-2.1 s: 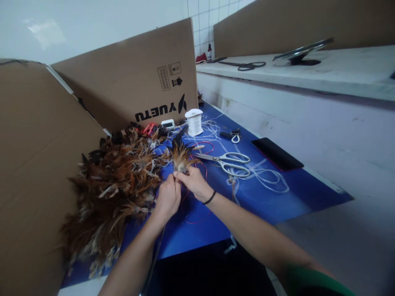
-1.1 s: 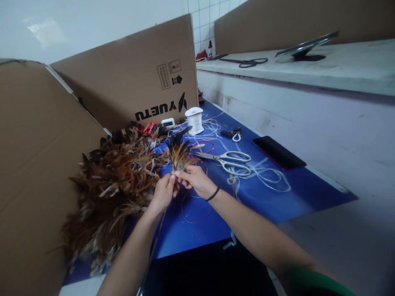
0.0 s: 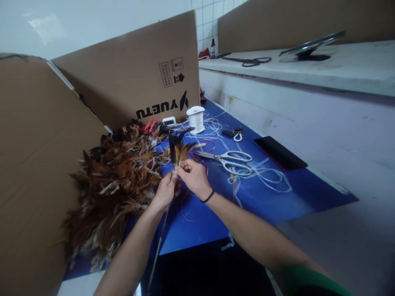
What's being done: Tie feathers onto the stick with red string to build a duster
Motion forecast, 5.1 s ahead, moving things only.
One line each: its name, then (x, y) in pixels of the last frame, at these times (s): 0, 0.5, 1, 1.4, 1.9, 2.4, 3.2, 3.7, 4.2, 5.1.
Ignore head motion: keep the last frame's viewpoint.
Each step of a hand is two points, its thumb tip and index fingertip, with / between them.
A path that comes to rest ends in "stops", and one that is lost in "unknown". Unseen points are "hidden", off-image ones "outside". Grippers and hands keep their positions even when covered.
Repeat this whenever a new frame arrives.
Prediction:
stick with feather bunch: (173, 181) (173, 181) (174, 182) (170, 183) (140, 180) (143, 183) (158, 183) (163, 184) (164, 184) (178, 193)
dark feather tuft: hidden hidden hidden hidden (153, 148) (165, 133) (185, 166) (198, 133) (210, 131) (193, 155)
left hand: (180, 172)/(179, 179) (178, 171)/(180, 179) (180, 173)/(180, 180) (176, 171)/(175, 178) (139, 161)/(142, 167) (143, 162)/(145, 167) (162, 167)/(164, 171) (166, 169)/(169, 175) (168, 170)/(171, 175) (181, 180)/(185, 189)
right hand: (177, 167)/(181, 172) (177, 168)/(181, 172) (179, 171)/(181, 174) (179, 166)/(181, 172) (151, 152)/(154, 150) (168, 131)/(168, 135) (195, 174)/(197, 177) (198, 147)/(202, 149) (201, 146)/(200, 145) (184, 169)/(188, 171)

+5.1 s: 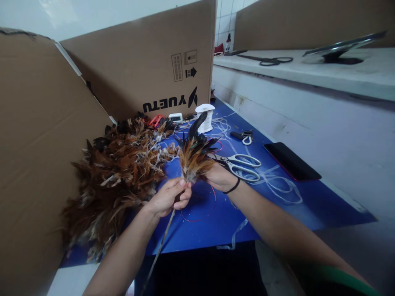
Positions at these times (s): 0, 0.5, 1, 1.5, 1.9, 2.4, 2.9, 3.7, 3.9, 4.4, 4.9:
stick with feather bunch: (182, 192) (182, 191) (184, 192) (183, 192) (183, 193) (182, 192) (184, 192) (146, 178) (146, 178) (147, 177) (151, 179)
light brown feather: hidden hidden hidden hidden hidden hidden hidden hidden hidden (170, 164) (182, 161)
left hand: (186, 180)/(189, 189) (186, 178)/(189, 186) (188, 181)/(190, 189) (189, 183)/(191, 190) (188, 182)/(190, 190) (188, 181)/(188, 189) (188, 181)/(187, 189) (145, 157)/(147, 163) (144, 156)/(146, 161) (145, 157)/(147, 161) (152, 157)/(153, 163)
right hand: (190, 169)/(194, 171) (190, 169)/(193, 172) (189, 170)/(192, 173) (189, 172)/(189, 177) (190, 172)/(191, 178) (192, 178)/(190, 178) (192, 177)/(194, 177) (159, 171)/(159, 171) (159, 170)/(160, 171) (175, 162)/(176, 162) (195, 160)/(192, 161)

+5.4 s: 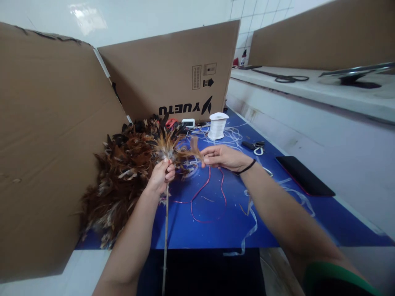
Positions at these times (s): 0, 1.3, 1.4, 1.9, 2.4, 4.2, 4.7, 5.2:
stick with feather bunch: (168, 177) (177, 179) (177, 179) (176, 179) (173, 176) (153, 170) (148, 170) (141, 169)
light brown feather: (195, 151) (176, 146) (177, 146) (173, 150) hidden hidden hidden hidden
small grey-brown feather tuft: hidden hidden hidden hidden hidden (170, 143) (181, 138) (192, 133)
left hand: (172, 158)/(171, 163) (185, 163)/(182, 172) (185, 164)/(182, 172) (184, 163)/(182, 171) (178, 160)/(179, 167) (152, 152)/(154, 156) (145, 153)/(146, 156) (137, 151)/(138, 155)
right hand: (204, 162)/(199, 157) (178, 157)/(181, 160) (178, 156)/(180, 161) (177, 157)/(178, 159) (180, 176)/(177, 169) (174, 144)/(173, 143) unknown

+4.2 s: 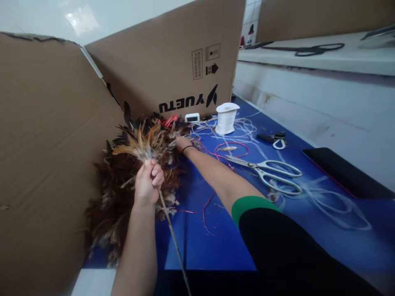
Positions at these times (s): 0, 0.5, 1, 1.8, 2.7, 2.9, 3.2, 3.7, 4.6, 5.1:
stick with feather bunch: (155, 179) (150, 179) (142, 180) (153, 178) (156, 181) (160, 182) (166, 184) (177, 189) (184, 189) (191, 189)
red string: (210, 200) (210, 200) (210, 200) (210, 200) (210, 200) (210, 200) (210, 200) (210, 200) (219, 175) (222, 182)
small grey-brown feather tuft: (173, 142) (185, 136) (198, 130) hidden hidden hidden hidden hidden hidden hidden
left hand: (152, 159)/(155, 164) (145, 159)/(147, 164) (135, 160)/(136, 164) (145, 160)/(144, 165) (148, 159)/(150, 165) (154, 160)/(154, 165) (165, 161)/(165, 167) (180, 166)/(180, 173) (191, 170)/(188, 176) (198, 169)/(195, 175)

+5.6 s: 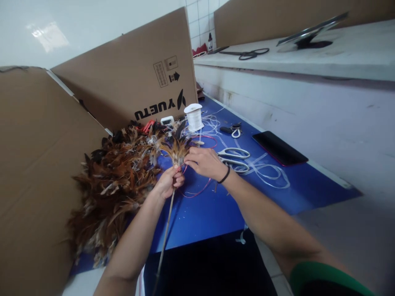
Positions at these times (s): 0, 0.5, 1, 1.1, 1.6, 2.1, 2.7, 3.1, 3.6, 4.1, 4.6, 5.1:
stick with feather bunch: (175, 183) (174, 185) (175, 186) (175, 186) (175, 185) (175, 184) (175, 184) (172, 184) (154, 171) (164, 195) (140, 180) (144, 184)
red string: (197, 191) (195, 192) (197, 191) (197, 191) (195, 192) (196, 191) (196, 191) (195, 175) (215, 170) (173, 167) (199, 183) (204, 209)
left hand: (181, 163)/(178, 170) (181, 167)/(179, 173) (184, 168)/(182, 175) (184, 169)/(182, 175) (184, 167)/(181, 175) (183, 168)/(181, 176) (182, 168)/(179, 175) (180, 167)/(176, 175) (164, 170)/(159, 175) (172, 201)/(169, 202) (154, 179)/(145, 189) (154, 181)/(151, 186)
right hand: (187, 161)/(186, 163) (185, 171)/(182, 174) (184, 172)/(182, 173) (183, 171)/(183, 172) (183, 170)/(185, 171) (182, 169)/(184, 170) (183, 167)/(183, 169) (192, 165)/(192, 166) (191, 146)/(190, 148) (167, 148)/(168, 149) (173, 169)/(173, 171) (169, 196)/(170, 202)

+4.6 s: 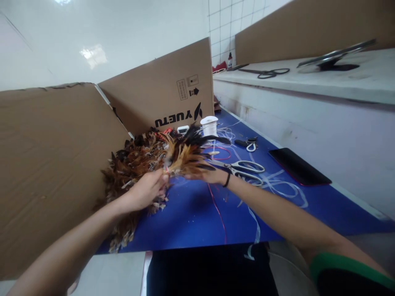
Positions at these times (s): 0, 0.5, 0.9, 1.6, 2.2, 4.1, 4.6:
stick with feather bunch: (160, 178) (160, 183) (157, 197) (150, 182) (156, 190) hidden (184, 192)
red string: (210, 189) (213, 213) (216, 184) (212, 200) (213, 213) (207, 199) (208, 200)
left hand: (172, 178)/(163, 186) (169, 181)/(166, 186) (170, 196)/(169, 199) (159, 175)/(154, 185) (169, 177)/(163, 186) unknown
right hand: (187, 173)/(187, 175) (183, 195)/(183, 201) (181, 171)/(184, 173) (178, 181)/(180, 185) (186, 192)/(181, 195) (192, 180)/(192, 182) (193, 179)/(193, 182)

